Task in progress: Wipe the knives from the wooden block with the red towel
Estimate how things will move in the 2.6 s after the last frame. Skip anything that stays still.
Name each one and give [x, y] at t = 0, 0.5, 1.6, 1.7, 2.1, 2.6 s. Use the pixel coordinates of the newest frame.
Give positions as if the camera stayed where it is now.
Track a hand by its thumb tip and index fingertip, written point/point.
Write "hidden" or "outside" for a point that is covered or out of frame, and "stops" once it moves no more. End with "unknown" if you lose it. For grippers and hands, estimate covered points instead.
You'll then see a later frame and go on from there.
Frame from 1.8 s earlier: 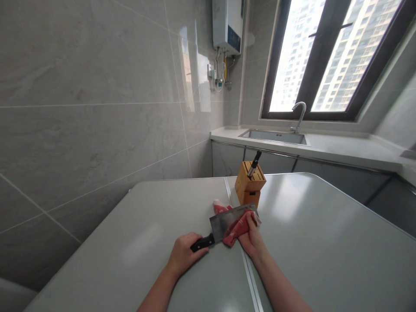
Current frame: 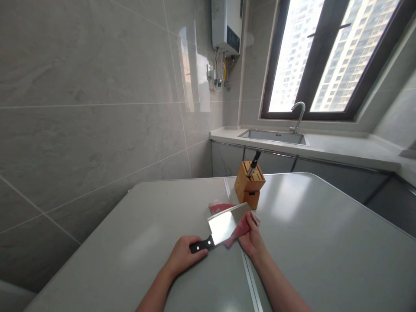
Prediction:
left hand: [206, 251]/[204, 248] [206, 252]/[203, 252] [206, 252]/[201, 257] stops

